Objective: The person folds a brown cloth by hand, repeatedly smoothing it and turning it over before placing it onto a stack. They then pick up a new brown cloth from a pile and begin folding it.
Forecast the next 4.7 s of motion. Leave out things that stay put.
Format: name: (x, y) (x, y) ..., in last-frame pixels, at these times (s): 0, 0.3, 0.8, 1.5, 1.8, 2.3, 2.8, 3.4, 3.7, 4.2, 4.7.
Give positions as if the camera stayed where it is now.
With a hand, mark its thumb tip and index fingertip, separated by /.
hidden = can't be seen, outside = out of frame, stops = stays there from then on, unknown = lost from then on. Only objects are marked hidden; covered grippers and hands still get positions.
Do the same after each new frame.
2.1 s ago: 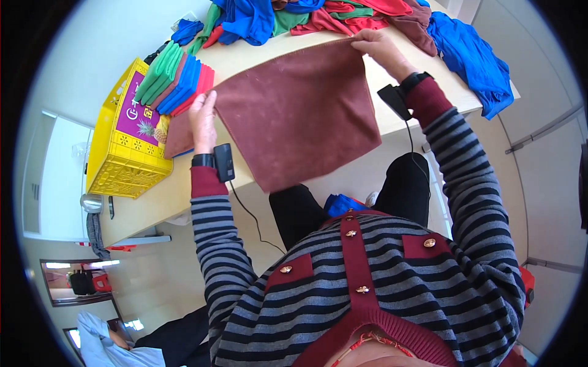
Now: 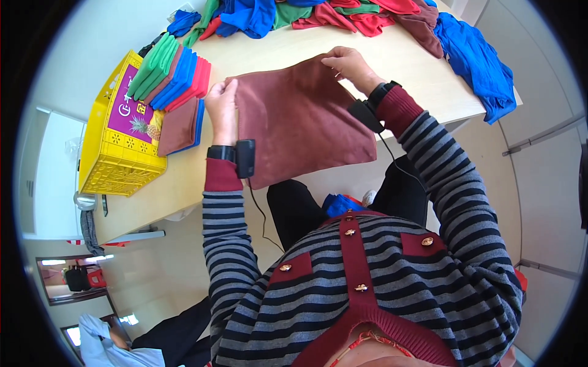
brown cloth: (301, 122) (307, 135) (309, 138) (319, 140) (323, 140) (313, 137) (301, 111) (299, 99) (305, 118) stops
left hand: (232, 83)/(232, 84) (278, 82)/(278, 82) (290, 95)/(286, 92) (297, 97)/(294, 86) (297, 93)/(293, 85) (284, 93)/(283, 89) (218, 81)/(217, 78) (217, 94)/(218, 89) (232, 134)/(235, 131) (240, 149)/(241, 146) (235, 153)/(242, 147)
right hand: (322, 60)/(323, 61) (295, 83)/(294, 82) (295, 92)/(295, 89) (290, 82)/(294, 82) (293, 84)/(295, 85) (294, 91)/(291, 88) (351, 38)/(350, 37) (355, 50)/(352, 48) (372, 100)/(368, 98) (378, 117)/(373, 115) (375, 115)/(370, 111)

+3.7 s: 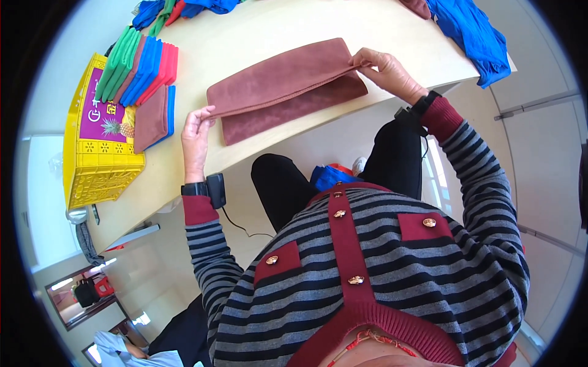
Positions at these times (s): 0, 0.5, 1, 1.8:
left hand: (207, 116)/(209, 112) (218, 131)/(218, 128) (213, 136)/(219, 129) (255, 91)/(238, 77)
right hand: (359, 65)/(354, 62) (367, 83)/(361, 81) (363, 81)/(357, 77) (308, 69)/(313, 48)

